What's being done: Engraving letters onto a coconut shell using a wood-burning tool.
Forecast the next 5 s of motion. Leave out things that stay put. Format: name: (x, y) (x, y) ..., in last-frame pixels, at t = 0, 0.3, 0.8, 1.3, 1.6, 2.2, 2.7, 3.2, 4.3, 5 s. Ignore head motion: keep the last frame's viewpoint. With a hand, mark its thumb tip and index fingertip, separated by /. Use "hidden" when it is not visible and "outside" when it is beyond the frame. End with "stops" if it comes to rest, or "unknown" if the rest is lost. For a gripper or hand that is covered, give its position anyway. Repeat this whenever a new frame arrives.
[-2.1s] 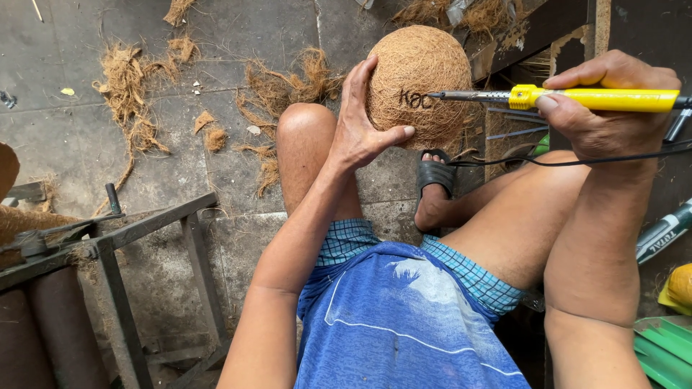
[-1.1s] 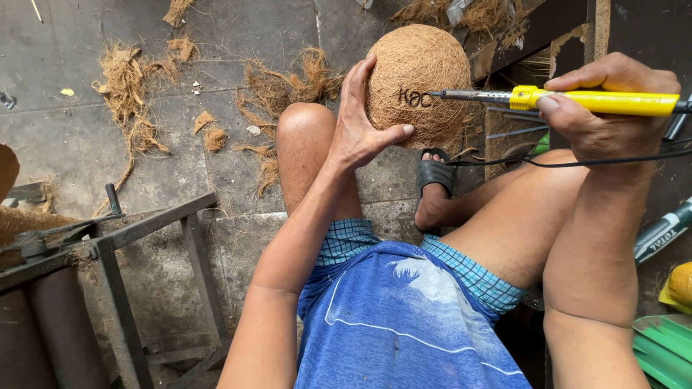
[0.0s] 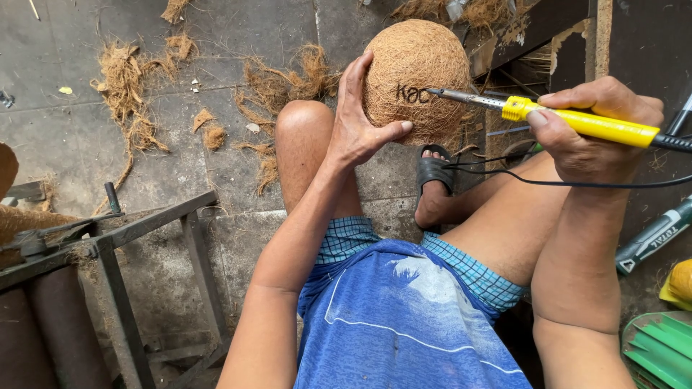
round coconut fibre shell: (416, 81) (416, 81) (416, 81) (416, 80) (417, 82) (417, 83) (416, 84) (417, 84) (414, 95) (405, 105)
yellow wood-burning iron: (549, 115) (548, 116) (548, 117) (548, 119) (550, 121) (546, 123) (544, 124) (545, 124) (515, 44) (496, 53)
left hand: (406, 124)/(369, 54) (406, 123)/(369, 55) (406, 123)/(369, 54) (406, 124)/(369, 54) (407, 124)/(369, 55) (406, 125)/(370, 55) (405, 125)/(368, 55) (406, 126)/(370, 56) (393, 151)/(353, 75) (390, 146)/(331, 128)
right hand: (536, 106)/(550, 102) (536, 108)/(549, 103) (537, 110)/(551, 104) (538, 113)/(551, 105) (539, 113)/(551, 106) (535, 112)/(548, 110) (533, 113)/(547, 110) (534, 114)/(546, 111) (539, 45)/(504, 54) (519, 57)/(502, 53)

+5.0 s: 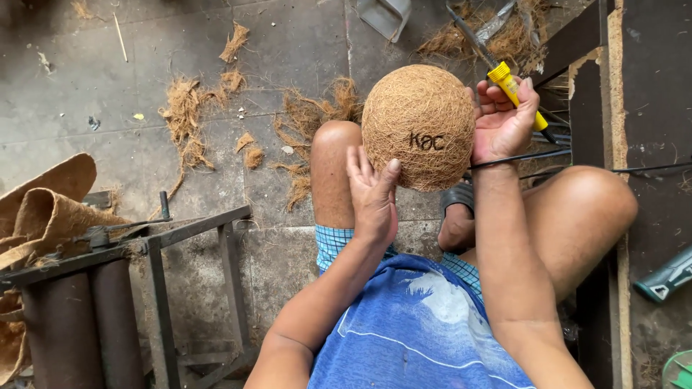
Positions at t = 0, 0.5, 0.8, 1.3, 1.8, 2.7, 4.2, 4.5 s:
round coconut fibre shell: (418, 126) (416, 136) (410, 134) (394, 111) (387, 97) (375, 84) stops
yellow wood-burning iron: (505, 80) (517, 94) (600, 150) (538, 191) (496, 167) (451, 168) (443, 165) (444, 166)
left hand: (400, 160)/(351, 146) (410, 180)/(404, 154) (403, 176)/(395, 146) (397, 161)/(389, 132) (389, 143)/(387, 117) (385, 134)/(377, 111) stops
right hand: (526, 83)/(511, 81) (531, 96)/(526, 94) (619, 163)/(617, 147) (545, 197)/(564, 194) (505, 175)/(511, 156) (454, 169)/(464, 163) (446, 166)/(452, 158) (441, 171)/(453, 158)

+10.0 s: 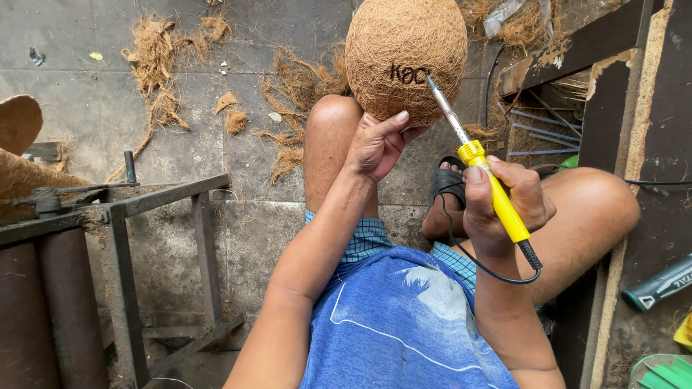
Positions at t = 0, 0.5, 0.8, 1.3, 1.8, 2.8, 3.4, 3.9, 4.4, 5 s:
round coconut fibre shell: (405, 57) (406, 58) (406, 57) (407, 57) (407, 57) (410, 58) (411, 59) (413, 61) (416, 64) (417, 65)
yellow wood-burning iron: (480, 168) (480, 166) (480, 167) (480, 166) (480, 166) (482, 166) (486, 167) (493, 166) (500, 165) (511, 162)
right hand: (483, 166)/(494, 163) (482, 165)/(493, 163) (484, 166)/(494, 164) (483, 165)/(493, 163) (482, 165)/(492, 163) (483, 167)/(494, 163) (484, 165)/(497, 161) (491, 165)/(504, 163) (499, 165)/(510, 161) (507, 160)/(521, 157)

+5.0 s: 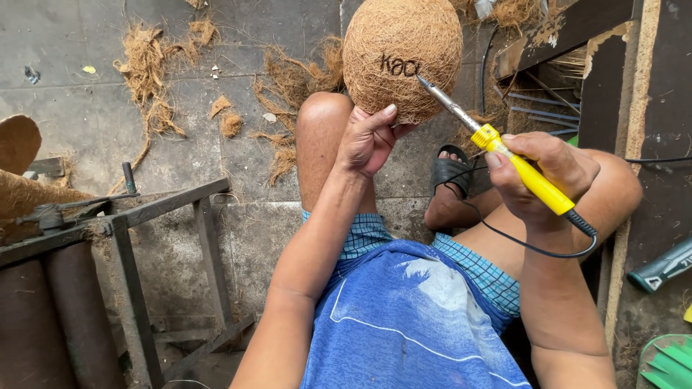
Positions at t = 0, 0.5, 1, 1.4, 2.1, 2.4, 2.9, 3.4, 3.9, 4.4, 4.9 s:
round coconut fibre shell: (402, 56) (406, 57) (408, 58) (410, 60) (412, 61) (414, 62) (415, 61) (416, 62) stops
yellow wood-burning iron: (502, 150) (519, 140) (537, 127) (548, 116) (559, 108) (562, 103) (567, 87) (566, 84) (568, 84) (570, 82) (574, 81)
right hand: (497, 148)/(511, 145) (512, 136)/(527, 132) (527, 123)/(541, 113) (538, 118)/(551, 102) (551, 109)/(559, 91) (552, 105)/(563, 87) (555, 86)/(564, 67) (559, 84)/(566, 70) (560, 82)/(567, 67) (563, 81)/(570, 65) (563, 82)/(573, 62)

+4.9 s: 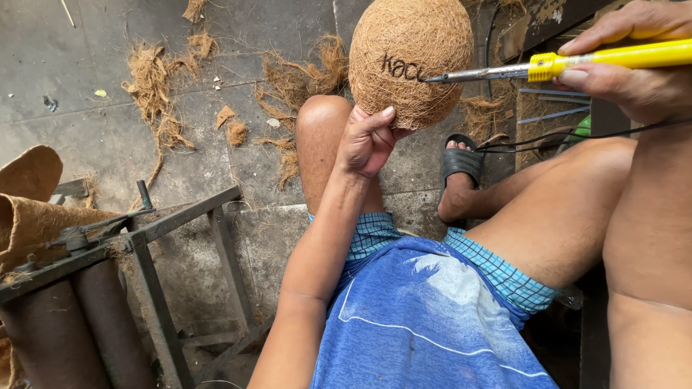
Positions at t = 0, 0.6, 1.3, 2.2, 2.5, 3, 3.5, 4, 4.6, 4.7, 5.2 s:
round coconut fibre shell: (411, 61) (413, 62) (413, 60) (404, 46) (404, 47) (408, 50) stops
yellow wood-burning iron: (573, 65) (574, 58) (572, 51) (572, 79) (566, 80) (563, 77) (565, 69) (565, 68) (570, 65) stops
right hand: (561, 67)/(570, 44) (567, 66)/(571, 40) (566, 62)/(566, 35) (564, 83)/(574, 61) (556, 82)/(565, 61) (554, 85)/(557, 61) (554, 80)/(556, 54) (557, 81)/(558, 52) (563, 77)/(564, 51) stops

